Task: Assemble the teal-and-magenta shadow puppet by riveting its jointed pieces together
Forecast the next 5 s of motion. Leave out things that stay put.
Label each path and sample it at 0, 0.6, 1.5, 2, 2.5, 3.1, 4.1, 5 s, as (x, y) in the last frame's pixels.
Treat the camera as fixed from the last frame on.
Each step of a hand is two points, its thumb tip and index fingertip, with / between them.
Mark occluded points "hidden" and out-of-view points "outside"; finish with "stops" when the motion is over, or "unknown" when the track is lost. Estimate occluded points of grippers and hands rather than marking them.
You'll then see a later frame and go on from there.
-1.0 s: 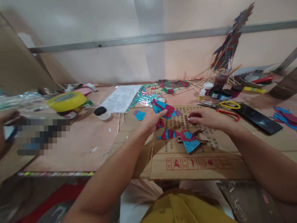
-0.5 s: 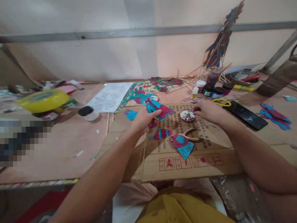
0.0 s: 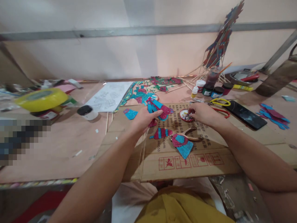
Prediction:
teal-and-magenta jointed puppet limb: (175, 139) (175, 139) (175, 139) (175, 139) (177, 139) (171, 134) (168, 130) (168, 129)
left hand: (165, 112)/(159, 113) (166, 112)/(160, 114) (166, 113)/(160, 114) (167, 112)/(161, 115) (167, 113)/(160, 115) (169, 114)/(163, 116) (172, 118)/(167, 118) (173, 117)/(168, 120)
right hand: (193, 115)/(189, 116) (191, 114)/(188, 115) (185, 115)/(183, 115) (179, 133)/(172, 135) (180, 134)/(175, 135) (178, 127)/(177, 128) (174, 117)/(177, 117) (173, 117)/(176, 118)

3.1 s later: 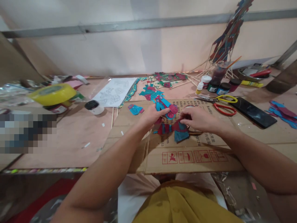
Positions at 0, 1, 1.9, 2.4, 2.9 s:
teal-and-magenta jointed puppet limb: (175, 129) (172, 124) stops
left hand: (173, 109)/(167, 112) (175, 114)/(171, 114) (177, 113)/(172, 116) (176, 112)/(169, 115) unknown
right hand: (182, 123)/(181, 125) (178, 113)/(181, 113) stops

